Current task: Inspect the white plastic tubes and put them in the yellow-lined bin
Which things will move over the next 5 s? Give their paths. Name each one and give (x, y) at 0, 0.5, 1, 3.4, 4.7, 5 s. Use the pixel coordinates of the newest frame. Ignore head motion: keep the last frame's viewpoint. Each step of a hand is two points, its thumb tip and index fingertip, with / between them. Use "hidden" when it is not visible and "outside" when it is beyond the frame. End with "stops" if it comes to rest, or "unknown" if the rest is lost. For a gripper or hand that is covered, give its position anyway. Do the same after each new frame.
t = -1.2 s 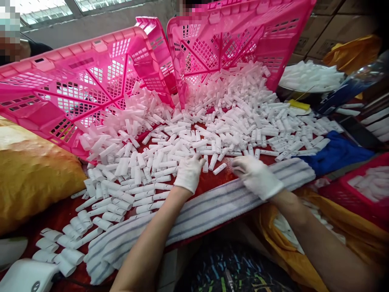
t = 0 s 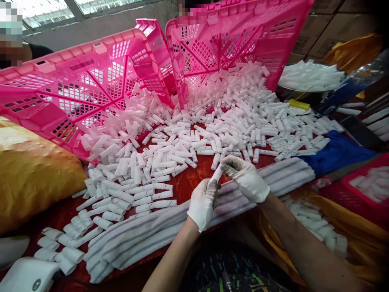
white plastic tube: (216, 176) (224, 185) hidden hidden hidden hidden
white plastic tube: hidden hidden hidden (199, 181) (223, 177) (223, 183)
left hand: (216, 179)/(218, 189) (220, 182)/(229, 201) (196, 161)/(198, 161) (199, 183)/(198, 177) (222, 179)/(221, 186) (216, 178)/(224, 195)
right hand: (219, 167)/(221, 166) (232, 177)/(229, 177) (259, 158)/(262, 158) unknown

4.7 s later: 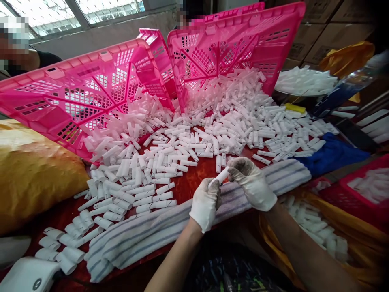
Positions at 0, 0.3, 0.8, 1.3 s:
white plastic tube: (221, 177) (221, 183) (234, 186) hidden
left hand: (219, 178)/(220, 186) (214, 178)/(222, 194) (226, 182)/(232, 201) (195, 166)/(196, 161)
right hand: (227, 168)/(232, 166) (227, 174)/(228, 173) (242, 176)/(242, 176) (284, 170)/(286, 171)

